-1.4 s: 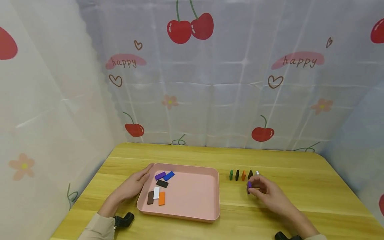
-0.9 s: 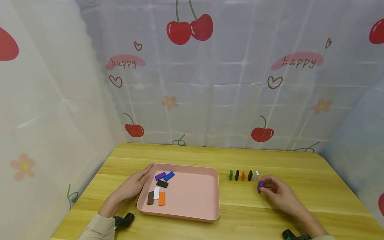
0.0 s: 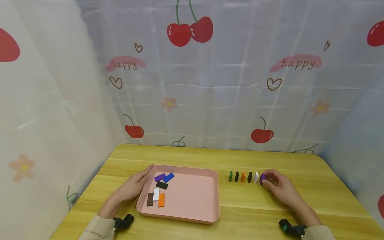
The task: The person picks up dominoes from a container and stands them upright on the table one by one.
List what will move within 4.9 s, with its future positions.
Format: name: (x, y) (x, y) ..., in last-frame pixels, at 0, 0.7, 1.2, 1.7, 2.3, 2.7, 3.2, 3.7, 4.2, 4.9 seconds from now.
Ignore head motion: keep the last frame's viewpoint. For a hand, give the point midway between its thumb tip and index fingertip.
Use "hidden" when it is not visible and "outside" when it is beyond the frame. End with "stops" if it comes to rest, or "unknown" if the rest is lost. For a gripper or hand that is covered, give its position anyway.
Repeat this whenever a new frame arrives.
right hand: (263, 177) (263, 176) (263, 176) (266, 171) (235, 173) (209, 175) (187, 174) (172, 178) (169, 180) (171, 184)

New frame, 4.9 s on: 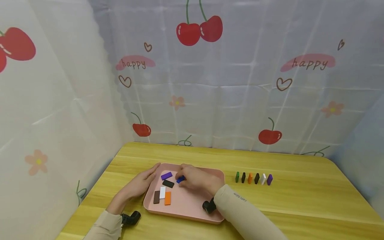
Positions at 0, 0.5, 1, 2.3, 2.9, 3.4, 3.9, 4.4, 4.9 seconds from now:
blue domino: (181, 179) (181, 179) (182, 180) (199, 187) (216, 187) (229, 186) (237, 189) stops
right hand: (178, 183) (179, 183) (179, 179) (197, 187) (215, 187) (229, 184) (237, 187) stops

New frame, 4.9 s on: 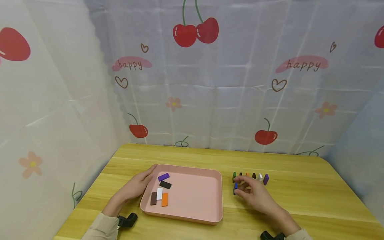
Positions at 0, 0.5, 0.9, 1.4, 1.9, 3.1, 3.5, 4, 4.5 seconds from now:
right hand: (236, 187) (232, 185) (228, 185) (211, 182) (188, 178) (168, 187) (171, 189) (172, 190) (169, 186)

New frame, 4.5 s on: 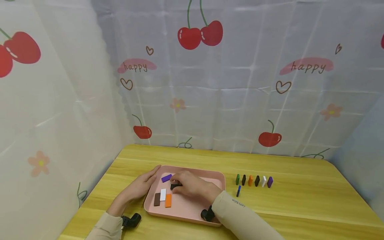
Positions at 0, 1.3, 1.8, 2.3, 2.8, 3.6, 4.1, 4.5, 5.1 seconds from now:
black domino: (175, 187) (190, 181) (204, 186) (216, 190) (230, 195) (244, 200) (246, 194) (246, 191) (246, 191)
right hand: (172, 187) (188, 185) (202, 190) (214, 194) (227, 198) (241, 200) (245, 192) stops

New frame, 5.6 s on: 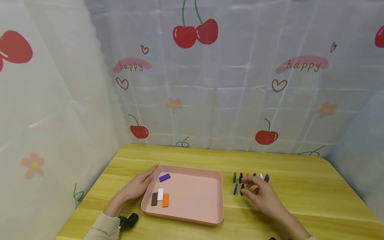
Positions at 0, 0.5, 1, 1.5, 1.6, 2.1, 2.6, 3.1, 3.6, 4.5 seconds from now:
orange domino: (166, 200) (166, 200) (166, 200) (166, 200) (166, 200) (166, 200) (170, 200) (172, 200) (174, 197) (188, 198)
right hand: (242, 185) (230, 184) (199, 185) (181, 186) (178, 186) (167, 199) (170, 203) (171, 204) (175, 198) (189, 201)

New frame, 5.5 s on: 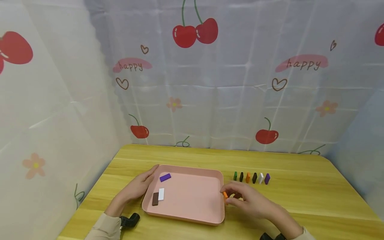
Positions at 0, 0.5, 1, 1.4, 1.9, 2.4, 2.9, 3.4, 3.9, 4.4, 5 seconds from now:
orange domino: (226, 196) (244, 200) (249, 195) (251, 191) stops
right hand: (224, 197) (242, 199) (247, 193) (250, 189) (249, 189) (249, 188) (247, 185) (214, 183) (191, 181) (184, 179) (170, 179)

